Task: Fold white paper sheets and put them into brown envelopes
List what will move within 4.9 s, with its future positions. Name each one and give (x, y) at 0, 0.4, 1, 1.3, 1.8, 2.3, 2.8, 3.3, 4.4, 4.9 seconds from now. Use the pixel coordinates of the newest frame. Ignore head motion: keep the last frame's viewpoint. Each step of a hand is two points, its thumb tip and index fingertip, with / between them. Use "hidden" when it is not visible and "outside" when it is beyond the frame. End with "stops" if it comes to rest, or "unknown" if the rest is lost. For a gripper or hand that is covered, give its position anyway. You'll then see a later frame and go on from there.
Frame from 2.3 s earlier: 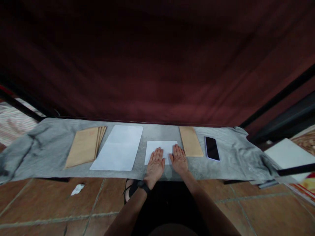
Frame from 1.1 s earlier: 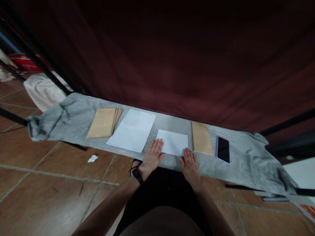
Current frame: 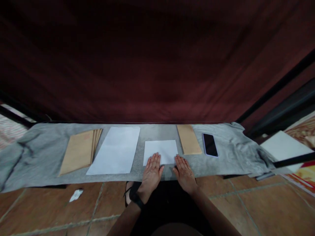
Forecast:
left hand: (162, 167)/(160, 156) (160, 162)/(161, 153) (153, 161)/(151, 151) (153, 161)/(150, 150) (158, 155)/(157, 146) (156, 151)/(154, 142) (156, 151)/(155, 143) (157, 151)/(154, 143) (160, 154)/(160, 146) (155, 158)/(153, 149)
right hand: (174, 169)/(175, 158) (163, 161)/(162, 153) (170, 162)/(173, 152) (167, 156)/(168, 148) (163, 154)/(163, 146) (163, 154)/(163, 146) (161, 151)/(162, 144) (165, 151)/(169, 143) stops

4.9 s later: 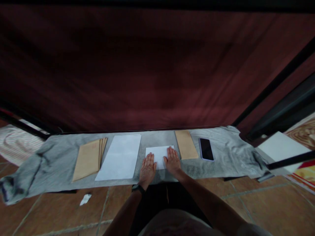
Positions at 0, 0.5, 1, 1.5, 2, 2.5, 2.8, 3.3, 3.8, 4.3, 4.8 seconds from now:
left hand: (155, 164)/(153, 155) (154, 165)/(152, 156) (151, 168)/(149, 158) (159, 174)/(158, 163) (164, 174)/(162, 163) (162, 174)/(164, 163) (161, 175)/(160, 164) (158, 175)/(157, 164) (163, 172)/(169, 165) (166, 169)/(170, 164) (167, 167)/(169, 167)
right hand: (166, 157)/(168, 149) (164, 167)/(165, 157) (171, 170)/(172, 159) (171, 170)/(172, 159) (171, 170)/(172, 159) (166, 170)/(164, 162) (170, 172)/(168, 163) (176, 172)/(175, 162) (176, 170)/(174, 162) (176, 169)/(174, 162) (176, 167)/(173, 163)

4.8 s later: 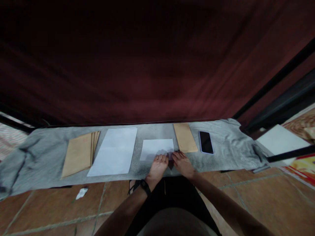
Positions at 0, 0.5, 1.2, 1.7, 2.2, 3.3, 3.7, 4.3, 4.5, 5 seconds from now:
left hand: (164, 162)/(167, 161) (151, 165)/(154, 165) (152, 167)/(154, 161) (151, 161)/(150, 157) (166, 155)/(167, 148) (147, 171)/(155, 164) (151, 173)/(157, 164) stops
right hand: (174, 161)/(171, 157) (165, 171)/(161, 170) (176, 172)/(166, 163) (170, 171)/(163, 165) (170, 172)/(164, 165) (173, 171)/(165, 166) (161, 165)/(158, 157) (162, 148)/(163, 140) (158, 156)/(159, 146) (165, 161)/(165, 150)

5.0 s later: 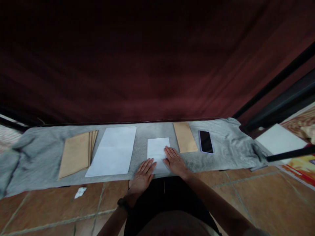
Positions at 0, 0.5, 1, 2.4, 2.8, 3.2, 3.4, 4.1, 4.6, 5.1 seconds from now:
folded white paper sheet: (159, 155) (159, 155) (159, 155) (159, 153) (160, 146) (155, 152) stops
left hand: (151, 173)/(156, 164) (156, 173)/(160, 161) (166, 164)/(165, 152) (145, 171)/(154, 161) (153, 158)/(156, 156) (149, 159)/(148, 158) (148, 159)/(148, 157) (161, 163)/(160, 153) (150, 164)/(146, 154) (158, 154)/(156, 145)
right hand: (165, 160)/(164, 150) (166, 176)/(162, 163) (167, 174)/(162, 163) (171, 168)/(163, 164) (174, 152)/(172, 141) (173, 158)/(169, 149) (165, 164)/(161, 156) (161, 165)/(157, 157) (165, 164)/(166, 153) (169, 161)/(167, 152)

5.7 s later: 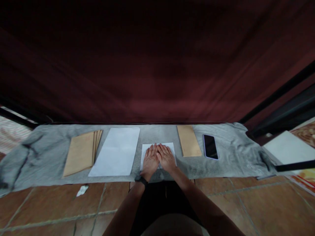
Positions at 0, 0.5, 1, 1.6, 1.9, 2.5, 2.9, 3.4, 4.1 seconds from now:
left hand: (157, 157)/(159, 147) (153, 154)/(150, 145) (154, 154)/(151, 145) (154, 156)/(152, 147) (154, 156)/(153, 147) (150, 159)/(147, 150) (154, 166)/(152, 155) (156, 172)/(158, 160) (151, 174)/(147, 162)
right hand: (158, 154)/(157, 147) (163, 153)/(165, 145) (166, 154)/(169, 145) (163, 152)/(165, 144) (158, 154)/(159, 146) (167, 156)/(170, 147) (170, 159)/(172, 149) (160, 168)/(158, 159) (171, 173)/(171, 161)

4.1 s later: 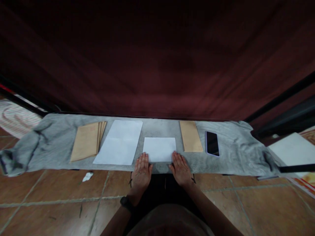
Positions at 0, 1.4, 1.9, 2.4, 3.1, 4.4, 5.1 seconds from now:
left hand: (151, 166)/(149, 154) (162, 147)/(161, 139) (162, 155)/(164, 145) (162, 169)/(164, 158) (163, 170)/(164, 158) (161, 156)/(163, 147) (149, 151)/(145, 143)
right hand: (171, 165)/(172, 155) (164, 166)/(163, 156) (165, 166)/(163, 156) (166, 164)/(163, 156) (159, 150)/(158, 143) (163, 165)/(161, 155) (163, 164)/(162, 155)

